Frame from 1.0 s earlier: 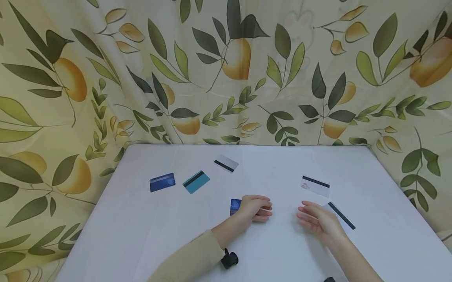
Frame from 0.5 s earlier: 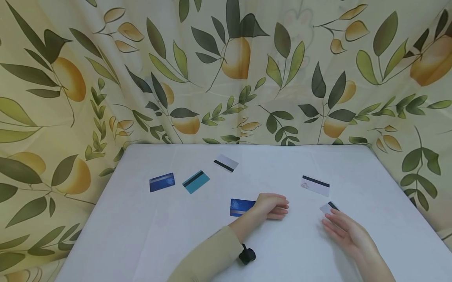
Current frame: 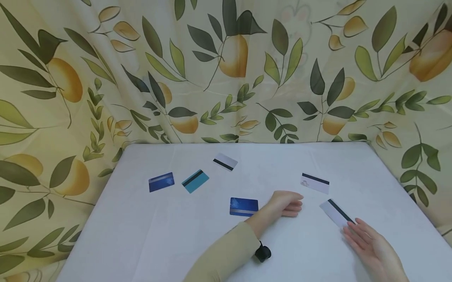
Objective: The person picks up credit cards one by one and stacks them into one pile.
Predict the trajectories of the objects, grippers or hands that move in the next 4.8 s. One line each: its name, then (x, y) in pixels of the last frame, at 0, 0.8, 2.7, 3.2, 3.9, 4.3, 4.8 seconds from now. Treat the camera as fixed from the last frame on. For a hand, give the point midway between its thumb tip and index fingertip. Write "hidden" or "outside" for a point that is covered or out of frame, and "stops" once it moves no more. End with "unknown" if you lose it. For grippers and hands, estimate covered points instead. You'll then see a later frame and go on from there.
plain white card with black stripe: (337, 215) (337, 215) (332, 216) (331, 218) (327, 216) (324, 215) (315, 211)
left hand: (309, 197) (323, 189) (326, 199) (326, 205) (319, 210) (315, 208) (306, 205)
right hand: (364, 222) (378, 225) unknown

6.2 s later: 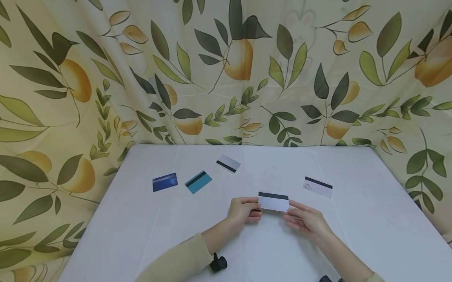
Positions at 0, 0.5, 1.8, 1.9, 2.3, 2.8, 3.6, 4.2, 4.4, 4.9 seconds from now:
plain white card with black stripe: (273, 202) (262, 206) (247, 208) stops
left hand: (268, 201) (257, 205) (242, 208) stops
right hand: (297, 205) (286, 208) (268, 210) stops

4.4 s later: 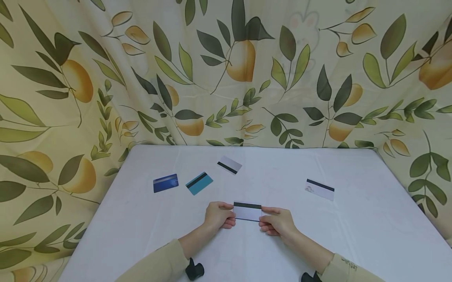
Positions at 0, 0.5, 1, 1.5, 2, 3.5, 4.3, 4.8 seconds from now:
left hand: (243, 210) (241, 209) (245, 206) (264, 188) (281, 180) (311, 178) stops
right hand: (268, 213) (269, 212) (285, 204) (306, 191) (330, 186) (352, 188) (349, 190) (348, 191)

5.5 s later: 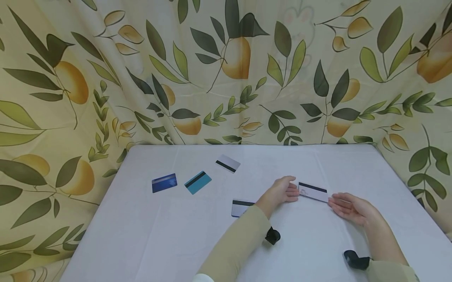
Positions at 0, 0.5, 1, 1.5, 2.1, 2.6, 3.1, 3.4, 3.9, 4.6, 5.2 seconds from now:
white card with black stripe and red emblem: (313, 192) (310, 195) (308, 195) (306, 192) (302, 188) (295, 189) (283, 192) (274, 194) (262, 196) (249, 202) (246, 206)
left hand: (304, 182) (304, 187) (304, 193) (301, 189) (297, 188) (289, 188) (278, 191) (270, 193) (257, 196) (245, 202) (241, 206)
right hand: (343, 193) (340, 195) (331, 198) (328, 196) (324, 193) (316, 192) (307, 195) (299, 197) (286, 199) (272, 204) (267, 208)

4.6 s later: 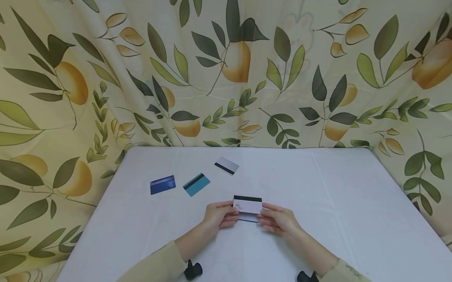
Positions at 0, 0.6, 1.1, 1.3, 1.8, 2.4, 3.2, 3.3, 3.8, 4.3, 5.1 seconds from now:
left hand: (243, 204) (240, 208) (240, 209) (240, 208) (240, 209) (240, 210) (240, 210) (239, 210) (237, 208) (229, 185) (217, 156)
right hand: (270, 207) (266, 211) (265, 211) (265, 211) (266, 212) (267, 213) (266, 213) (266, 213) (269, 208) (270, 193) (258, 174)

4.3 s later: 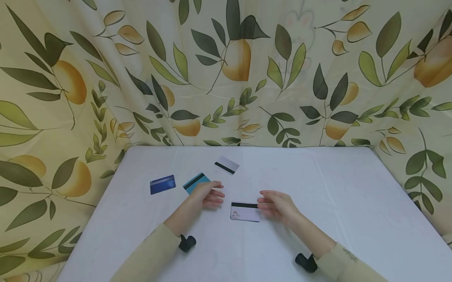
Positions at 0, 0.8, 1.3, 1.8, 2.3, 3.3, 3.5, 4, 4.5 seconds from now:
left hand: (229, 185) (218, 156) (218, 154) (219, 154) (219, 156) (222, 159) (222, 160) (222, 166) (223, 170)
right hand: (270, 192) (258, 173) (253, 171) (253, 167) (251, 168) unknown

